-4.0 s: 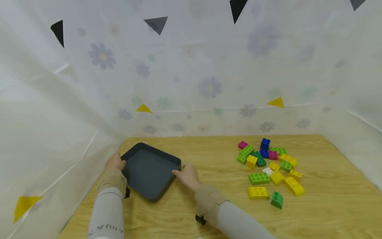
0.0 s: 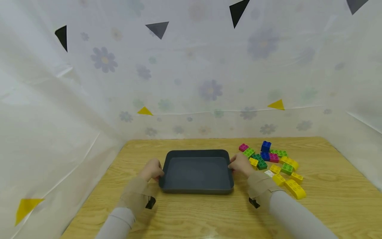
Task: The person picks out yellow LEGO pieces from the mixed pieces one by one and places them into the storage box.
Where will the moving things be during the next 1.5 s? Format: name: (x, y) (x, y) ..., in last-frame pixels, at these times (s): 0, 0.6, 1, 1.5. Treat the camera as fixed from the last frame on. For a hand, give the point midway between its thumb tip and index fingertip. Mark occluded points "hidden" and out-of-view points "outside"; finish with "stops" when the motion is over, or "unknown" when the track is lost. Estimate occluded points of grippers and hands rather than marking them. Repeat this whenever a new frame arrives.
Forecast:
dark gray storage tray: (197, 171) (204, 172) stops
left hand: (162, 175) (168, 176) stops
right hand: (231, 166) (239, 166) stops

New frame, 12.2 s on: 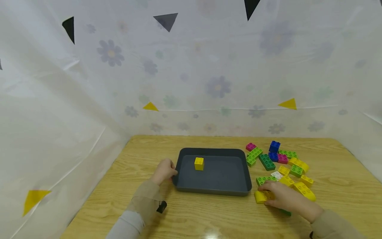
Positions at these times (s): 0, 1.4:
long yellow curved brick: (263, 197) (236, 150)
right hand: (263, 199) (236, 150)

